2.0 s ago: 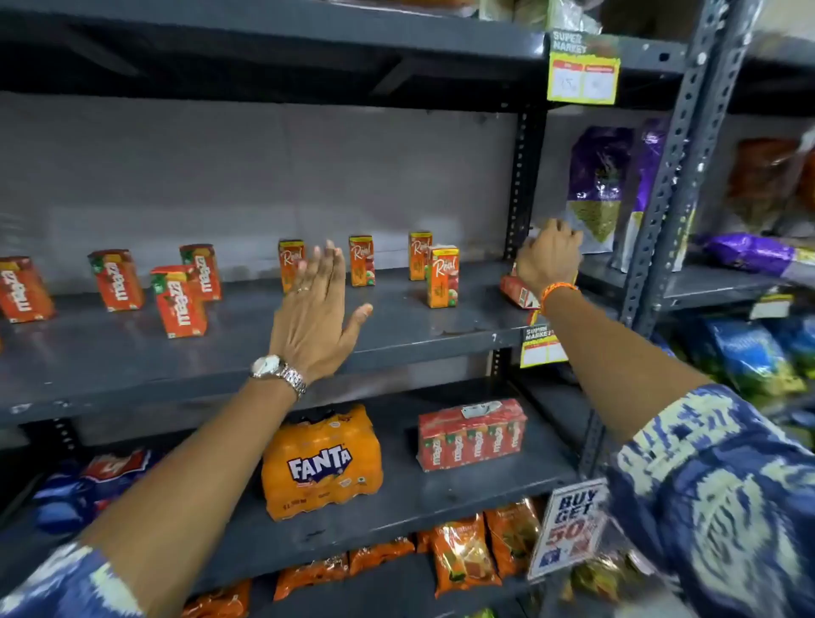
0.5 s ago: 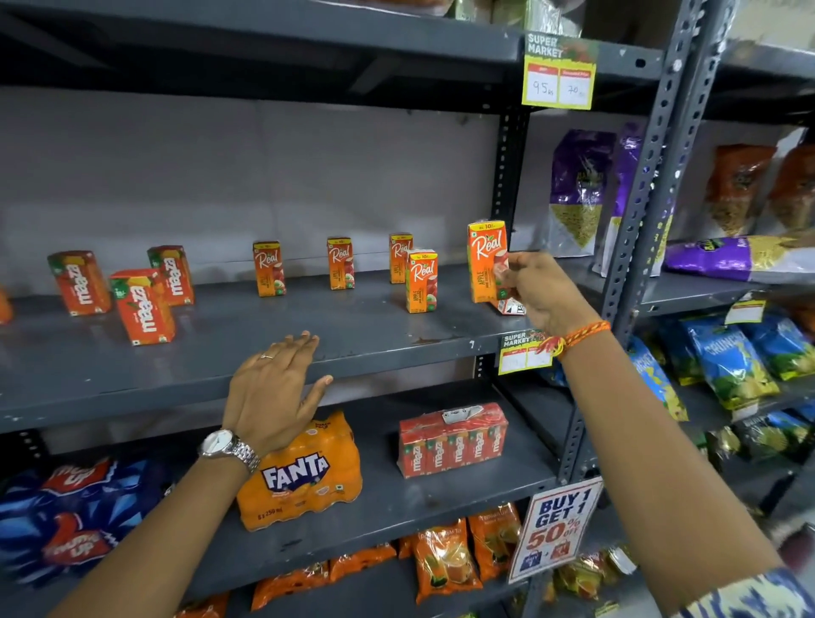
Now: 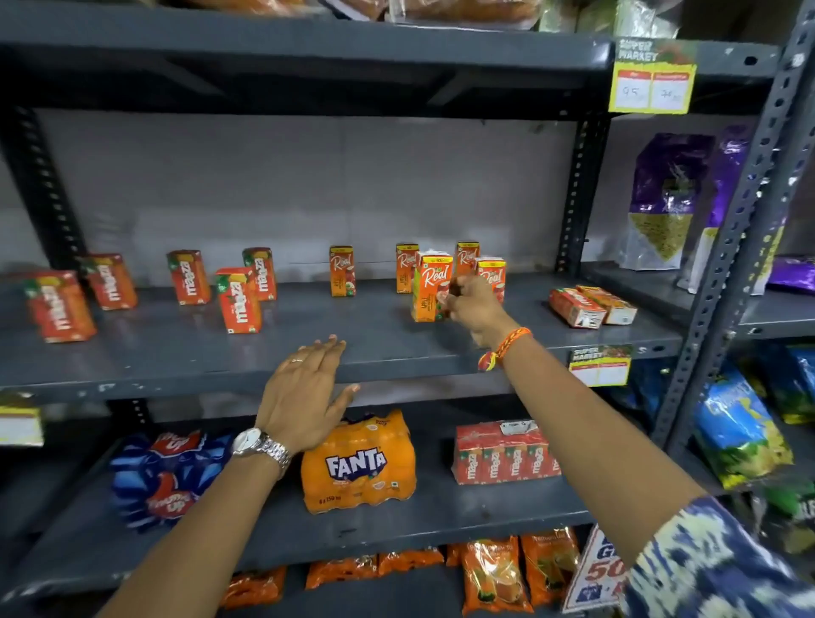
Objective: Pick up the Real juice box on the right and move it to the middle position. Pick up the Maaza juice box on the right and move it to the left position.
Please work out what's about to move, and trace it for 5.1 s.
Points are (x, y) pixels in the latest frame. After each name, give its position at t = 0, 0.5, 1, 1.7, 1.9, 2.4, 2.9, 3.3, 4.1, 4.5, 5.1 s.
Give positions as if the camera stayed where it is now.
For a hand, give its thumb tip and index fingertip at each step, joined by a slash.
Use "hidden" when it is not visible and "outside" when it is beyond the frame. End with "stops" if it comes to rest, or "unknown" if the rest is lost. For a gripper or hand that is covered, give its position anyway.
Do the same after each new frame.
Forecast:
red Maaza juice box: (576, 307) (576, 307) (576, 307) (556, 312) (560, 292) (496, 270) (303, 279) (149, 294) (134, 305) stops
left hand: (354, 384)/(338, 342) (347, 388)/(338, 343) (358, 385)/(341, 342) (361, 395)/(363, 348) (360, 396)/(362, 349) (346, 392)/(356, 343) (169, 409)/(177, 356) (46, 416)/(62, 361) (62, 417)/(55, 359) (206, 410)/(210, 353) (406, 384)/(401, 340)
right hand: (440, 296)/(433, 292) (429, 303)/(426, 296) (582, 277)/(578, 284) (558, 302)/(566, 299) (558, 300)/(561, 298) (499, 296)/(501, 281) (312, 307)/(316, 285) (160, 317)/(164, 296) (160, 312)/(164, 288) (271, 269)/(257, 233) (563, 249)/(566, 230)

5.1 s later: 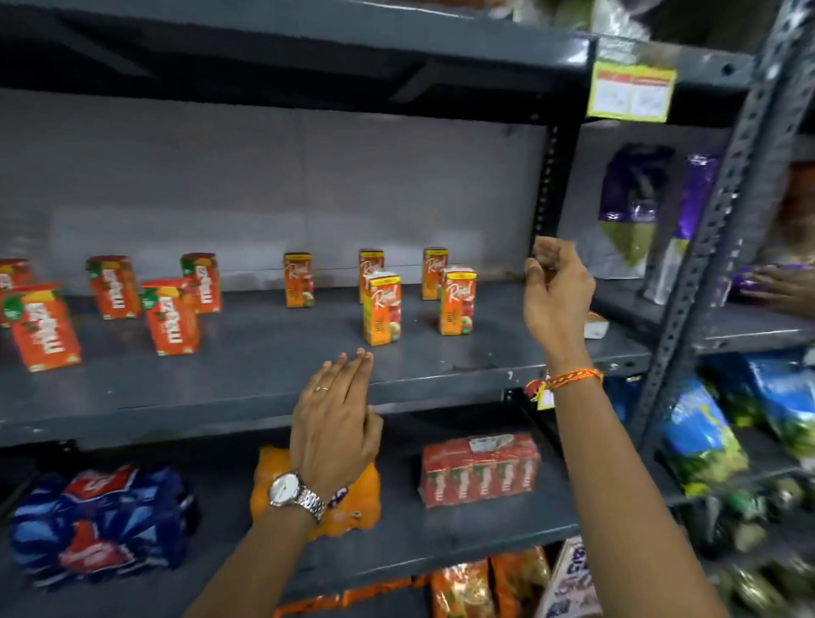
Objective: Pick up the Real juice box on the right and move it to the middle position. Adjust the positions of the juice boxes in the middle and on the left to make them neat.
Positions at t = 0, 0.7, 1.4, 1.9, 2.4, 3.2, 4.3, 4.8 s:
orange Real juice box: (595, 325) (552, 307) (519, 289) (401, 267) (294, 314) stops
left hand: (366, 413)/(361, 362) (372, 408)/(365, 367) (378, 406)/(366, 367) (298, 413)/(284, 370) (253, 416)/(248, 381) (311, 331)/(297, 333) (317, 398)/(277, 361) (318, 399)/(278, 366)
right hand: (536, 263)/(538, 243) (565, 319)/(591, 310) (534, 311)/(529, 293) (406, 298)/(411, 272) (294, 332)/(303, 309) (370, 319)/(382, 299) (463, 320)/(495, 293) (458, 318)/(459, 294)

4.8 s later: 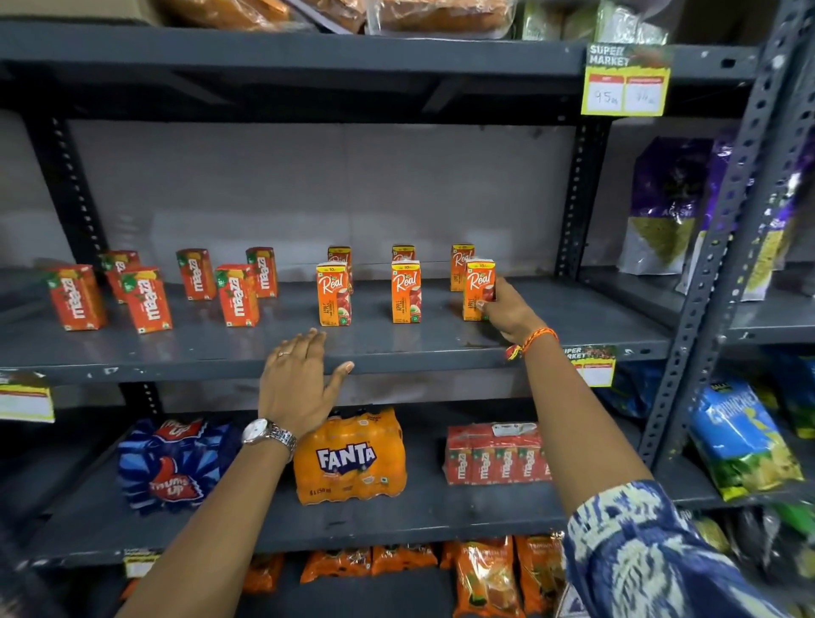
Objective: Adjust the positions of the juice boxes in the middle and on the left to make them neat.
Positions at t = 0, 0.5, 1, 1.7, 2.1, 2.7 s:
red Maaza juice box: (148, 299) (148, 299) (148, 299) (163, 296) stops
left hand: (347, 361)/(317, 336) (339, 366)/(321, 329) (167, 324)/(175, 318) (161, 322)/(161, 317) stops
right hand: (476, 303)/(479, 282) (475, 309)/(510, 275) (319, 296)/(335, 231) (228, 311)/(250, 298) stops

